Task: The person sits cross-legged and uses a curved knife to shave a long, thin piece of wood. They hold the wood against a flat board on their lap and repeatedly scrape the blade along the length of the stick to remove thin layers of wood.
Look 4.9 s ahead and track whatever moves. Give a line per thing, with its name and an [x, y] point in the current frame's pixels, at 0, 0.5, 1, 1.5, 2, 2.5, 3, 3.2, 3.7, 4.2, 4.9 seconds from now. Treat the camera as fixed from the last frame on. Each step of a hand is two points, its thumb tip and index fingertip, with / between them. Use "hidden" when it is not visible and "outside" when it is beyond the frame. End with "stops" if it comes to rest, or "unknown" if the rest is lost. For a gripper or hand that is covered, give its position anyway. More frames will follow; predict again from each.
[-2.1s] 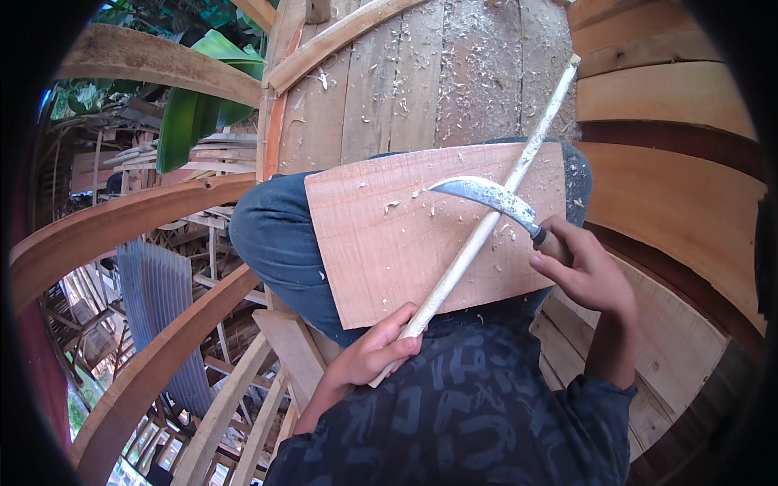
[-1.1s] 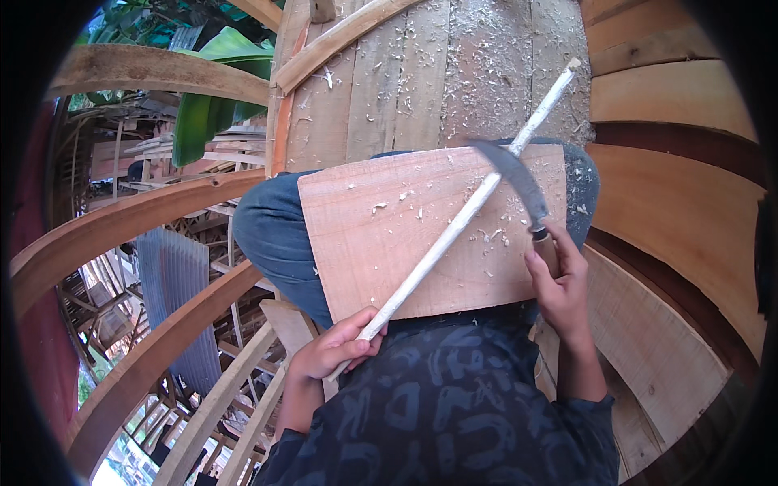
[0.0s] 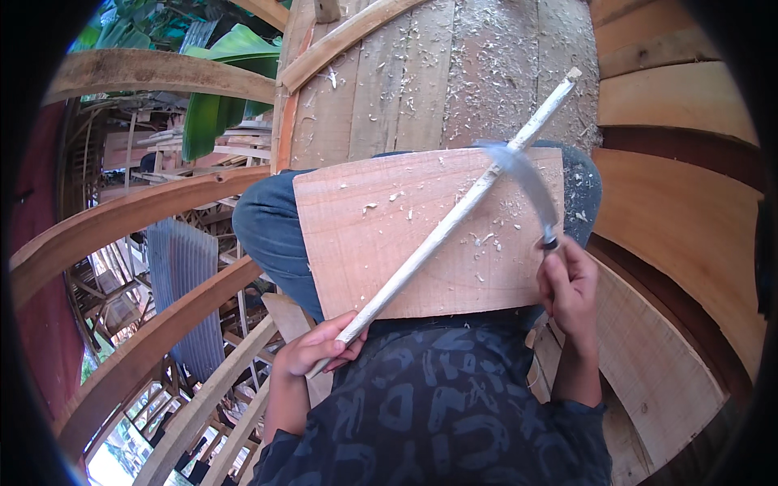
curved knife: [542, 205] [519, 208] [523, 207] [581, 184] [526, 207] [519, 211] [522, 206] [522, 213] [526, 206] [527, 206] [510, 223]
right hand: [543, 256]/[535, 244] [532, 255]/[523, 250] [533, 257]/[519, 258] [559, 239]/[567, 225] [543, 251]/[542, 242] [532, 252]/[524, 256] [533, 250]/[524, 250] [531, 255]/[521, 258] [527, 260]/[518, 259] [536, 256]/[526, 262] [535, 260]/[526, 259]

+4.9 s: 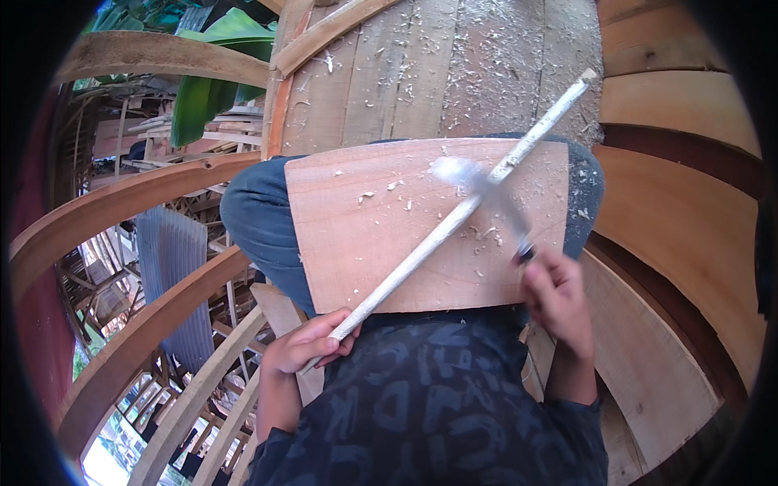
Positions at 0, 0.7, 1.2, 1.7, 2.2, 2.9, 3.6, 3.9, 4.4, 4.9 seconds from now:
curved knife: [511, 215] [549, 198] [524, 206] [529, 196] [508, 213] [612, 186] [535, 199] [535, 201] [528, 194] [525, 177]
long thin wooden stick: [455, 220] [452, 218] [453, 218] [456, 217] [453, 221] [452, 221] [460, 215] [461, 222] [454, 212] [447, 202]
left hand: [333, 342]/[358, 335] [334, 341]/[360, 334] [331, 341]/[356, 333] [336, 337]/[360, 331] [331, 338]/[357, 334] [333, 335]/[359, 334] [331, 335]/[357, 331] [334, 337]/[359, 328] [332, 333]/[360, 327] [322, 328]/[353, 334]
right hand: [537, 254]/[527, 253] [541, 244]/[553, 224] [525, 261]/[517, 258] [537, 242]/[519, 238] [520, 270]/[504, 270] [575, 232]/[572, 220] [537, 244]/[530, 235] [529, 247]/[537, 228] [525, 237]/[535, 218] [534, 227]/[540, 215]

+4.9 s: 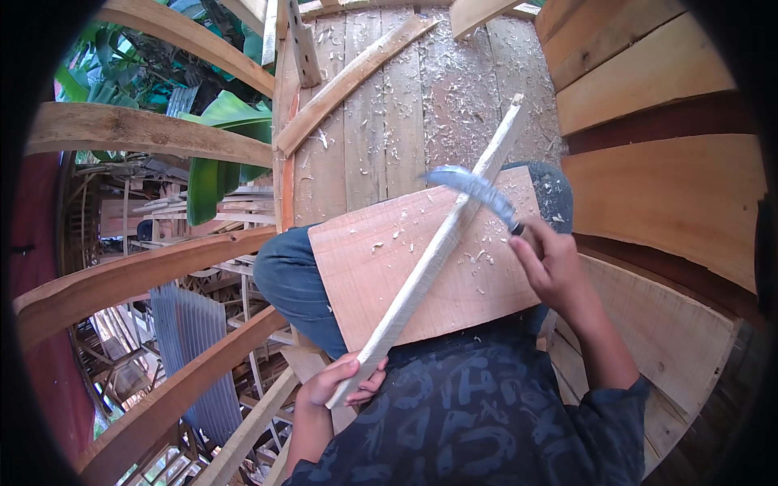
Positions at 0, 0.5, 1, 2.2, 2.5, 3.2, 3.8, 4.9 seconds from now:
curved knife: [498, 205] [499, 202] [489, 243] [497, 216] [500, 217] [510, 215] [512, 211] [536, 200]
long thin wooden stick: [442, 242] [443, 247] [443, 250] [450, 252] [451, 254] [451, 246] [457, 249] [458, 255]
right hand: [514, 243]/[518, 232] [518, 237]/[519, 243] [511, 262]/[511, 284] [517, 251]/[505, 266] [517, 256]/[507, 270] [520, 259]/[508, 273] [516, 249]/[508, 256] [542, 238]/[532, 244]

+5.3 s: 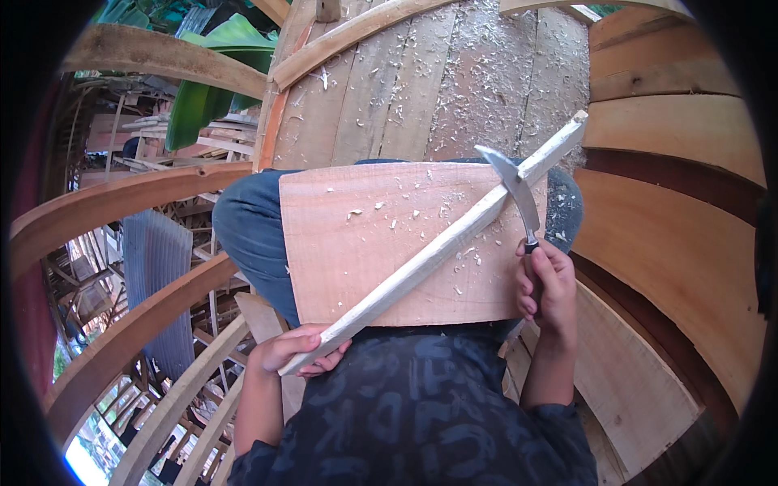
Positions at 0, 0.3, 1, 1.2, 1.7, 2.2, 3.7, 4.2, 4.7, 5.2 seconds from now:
curved knife: [528, 210] [539, 209] [526, 210] [526, 212] [494, 230] [520, 222] [532, 219] [564, 222] [525, 221] [522, 230]
long thin wooden stick: [446, 243] [456, 245] [444, 245] [445, 244] [445, 249] [445, 252] [450, 253] [450, 257] [456, 259] [449, 267]
left hand: [313, 338]/[344, 350] [325, 333]/[354, 348] [315, 340]/[345, 353] [315, 341]/[347, 352] [317, 347]/[348, 361] [317, 348]/[349, 361] [322, 346]/[355, 365] stops
right hand: [535, 245]/[519, 253] [538, 249]/[533, 248] [528, 247]/[515, 257] [547, 238]/[539, 244] [501, 274]/[488, 282] [527, 260]/[514, 267] [535, 253]/[524, 258] [556, 266]/[543, 266] [520, 258]/[505, 263] [527, 267]/[513, 275]

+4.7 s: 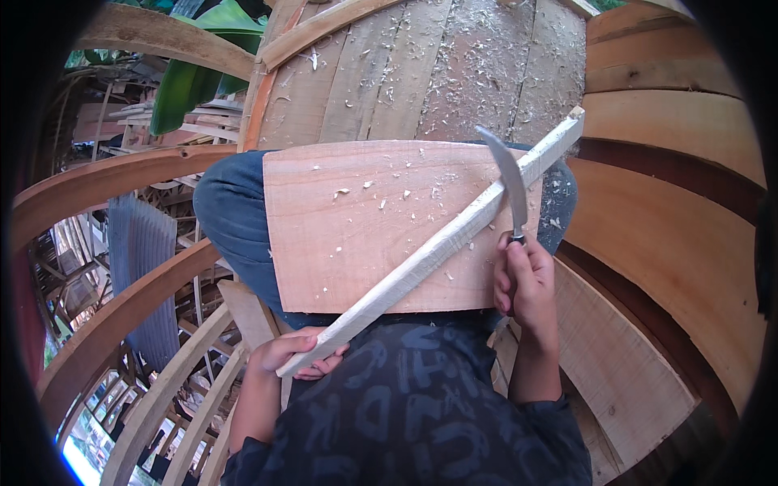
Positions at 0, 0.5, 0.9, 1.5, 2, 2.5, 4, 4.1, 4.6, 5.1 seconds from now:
curved knife: [518, 203] [514, 213] [513, 222] [519, 215] [518, 216] [511, 217] [446, 204] [446, 203] [495, 160] [473, 175]
long thin wooden stick: [445, 243] [437, 252] [437, 255] [435, 248] [440, 245] [435, 249] [398, 204] [407, 210] stops
left hand: [306, 340]/[340, 355] [308, 341]/[339, 355] [306, 340]/[337, 356] [303, 339]/[334, 358] [305, 337]/[337, 358] [300, 339]/[333, 361] [307, 359]/[333, 334] [309, 361]/[336, 338] [317, 363]/[343, 341] [316, 367]/[340, 345]
right hand: [512, 242]/[497, 247] [520, 251]/[505, 259] [517, 261]/[505, 267] [520, 254]/[512, 261] [502, 270]/[494, 269] [519, 257]/[508, 264] [457, 232]/[474, 236] [456, 229]/[476, 236] [506, 175]/[529, 195] [476, 191]/[505, 207]

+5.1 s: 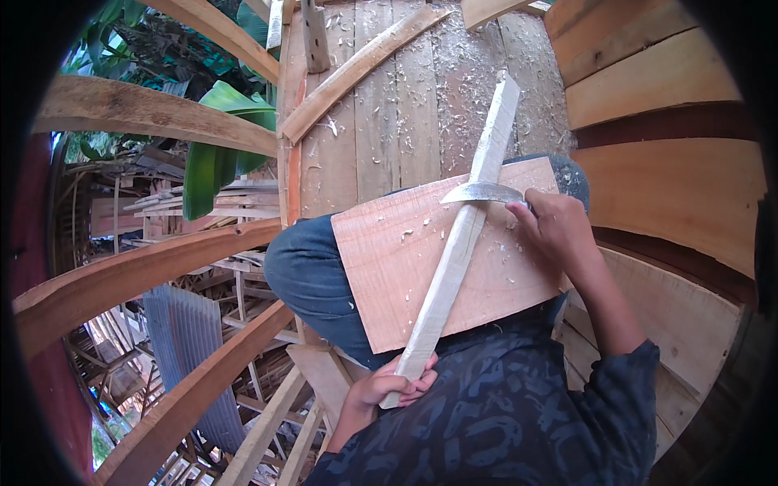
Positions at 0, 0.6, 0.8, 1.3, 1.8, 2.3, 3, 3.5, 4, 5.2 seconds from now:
curved knife: [504, 194] [499, 207] [520, 172] [511, 203] [538, 170] [530, 204] [539, 177] [539, 182] [515, 200] [605, 172]
long thin wooden stick: [461, 243] [464, 245] [464, 244] [470, 242] [477, 245] [479, 248] [480, 243] [483, 245] [473, 240] [467, 245]
left hand: [411, 394]/[427, 370] [410, 394]/[428, 370] [413, 394]/[430, 370] [417, 393]/[426, 367] [420, 392]/[422, 357] [420, 390]/[418, 354] [424, 390]/[424, 361] [424, 390]/[422, 360] [407, 390]/[410, 369] [390, 405]/[391, 388]
right hand: [511, 207]/[536, 214] [503, 218]/[533, 223] [522, 181]/[551, 186] [530, 236]/[535, 221] [559, 180]/[569, 188] [549, 211]/[557, 212] [557, 179]/[567, 182] [554, 195]/[563, 199] [527, 259]/[527, 250] [579, 219]/[578, 217]

